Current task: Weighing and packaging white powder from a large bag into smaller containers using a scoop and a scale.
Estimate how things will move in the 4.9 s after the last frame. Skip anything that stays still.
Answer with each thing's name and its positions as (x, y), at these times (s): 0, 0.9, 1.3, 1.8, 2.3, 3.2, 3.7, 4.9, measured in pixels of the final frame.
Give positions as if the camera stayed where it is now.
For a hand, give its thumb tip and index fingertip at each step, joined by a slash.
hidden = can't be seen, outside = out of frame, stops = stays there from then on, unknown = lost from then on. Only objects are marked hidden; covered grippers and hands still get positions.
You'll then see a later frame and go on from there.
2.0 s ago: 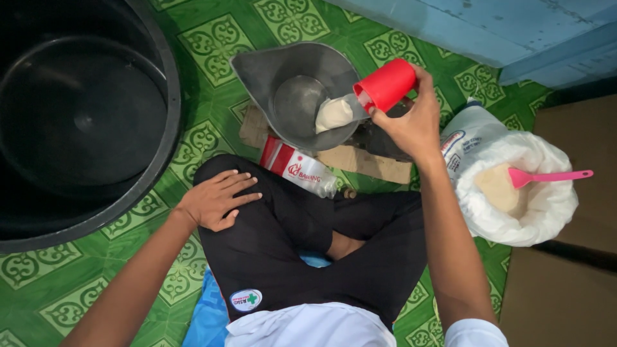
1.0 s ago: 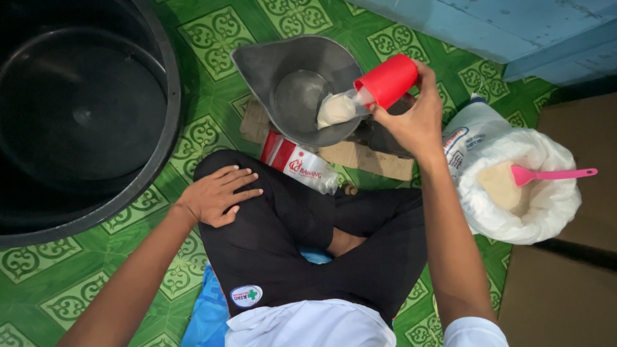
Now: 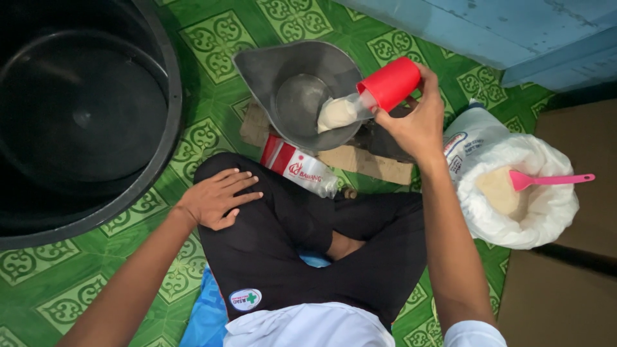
right hand: (376, 108)/(411, 67) (379, 109)/(414, 68) (369, 111)/(403, 70) (367, 111)/(402, 69) (367, 111)/(402, 70) (367, 110)/(403, 68) (389, 105)/(418, 72) (375, 111)/(412, 69)

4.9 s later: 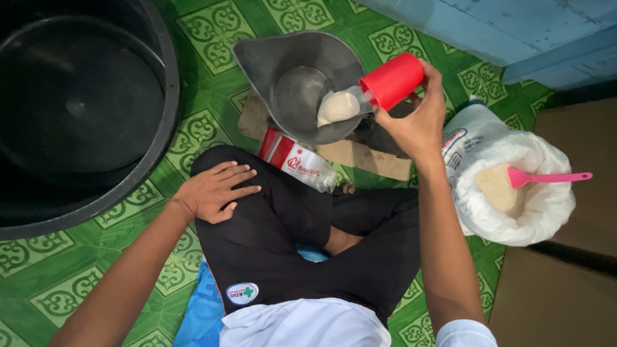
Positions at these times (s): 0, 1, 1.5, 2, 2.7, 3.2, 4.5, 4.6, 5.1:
red plastic cup: (392, 81) (385, 81) (399, 82) (388, 83) (395, 80) (416, 122) (525, 188) (521, 183) (528, 176)
left hand: (237, 204)/(259, 189) (236, 204)/(259, 189) (236, 204)/(259, 189) (236, 203)/(259, 189) (237, 204)/(259, 189) (237, 208)/(259, 189) (204, 195)/(219, 174) (206, 199)/(214, 176) (211, 197)/(219, 178)
right hand: (377, 105)/(416, 63) (367, 106)/(408, 62) (393, 101)/(422, 64) (372, 108)/(412, 64) (380, 103)/(421, 64) (429, 128)/(426, 112) (507, 184)/(540, 194) (508, 172)/(545, 183) (519, 171)/(520, 173)

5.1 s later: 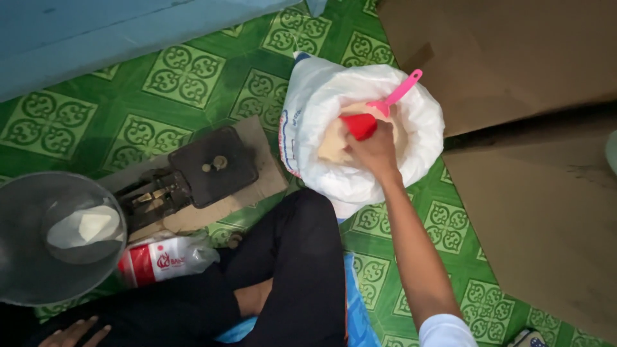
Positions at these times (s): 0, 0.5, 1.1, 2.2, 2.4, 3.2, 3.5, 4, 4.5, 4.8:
red plastic cup: (360, 125) (370, 127) (377, 130) (297, 160) (247, 176) (86, 207) (77, 211) (81, 206) (76, 210) (71, 212)
left hand: outside/(111, 326) outside/(111, 327) outside/(113, 327) outside/(116, 325) outside/(114, 332) outside/(116, 341) outside/(116, 342) outside/(114, 343) stops
right hand: (344, 129)/(353, 125) (356, 145)/(387, 121) (371, 141)/(393, 125) (313, 152)/(307, 149) (258, 170)/(255, 158) (80, 234)/(99, 173) (82, 239)/(84, 178) (86, 235)/(91, 173) (83, 241)/(83, 178) (79, 243)/(76, 178)

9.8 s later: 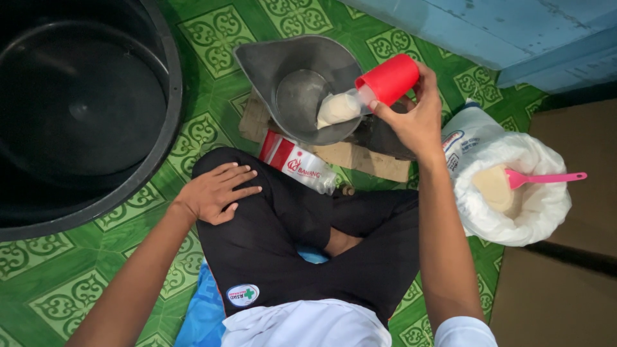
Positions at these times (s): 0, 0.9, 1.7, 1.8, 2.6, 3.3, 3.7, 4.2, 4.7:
red plastic cup: (388, 81) (386, 82) (395, 89) (398, 88) (415, 124) (421, 128) (421, 123) (408, 94) (396, 91)
right hand: (374, 103)/(409, 66) (369, 102)/(406, 66) (399, 88)/(414, 76) (408, 86)/(417, 78) (436, 125)/(431, 123) (442, 131)/(435, 127) (438, 123)/(434, 118) (415, 100)/(429, 79) (395, 101)/(417, 73)

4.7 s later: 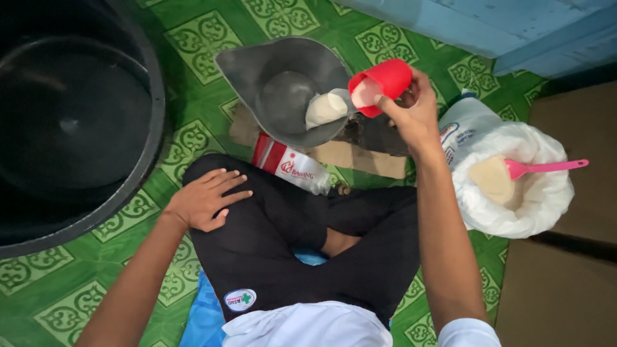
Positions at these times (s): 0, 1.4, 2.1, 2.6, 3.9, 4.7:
red plastic cup: (380, 87) (371, 82) (370, 81) (369, 81) (365, 82) (374, 84)
right hand: (379, 97)/(400, 68) (361, 100)/(391, 64) (361, 100)/(391, 65) (358, 101)/(388, 63) (354, 102)/(385, 65) (370, 94)/(396, 67)

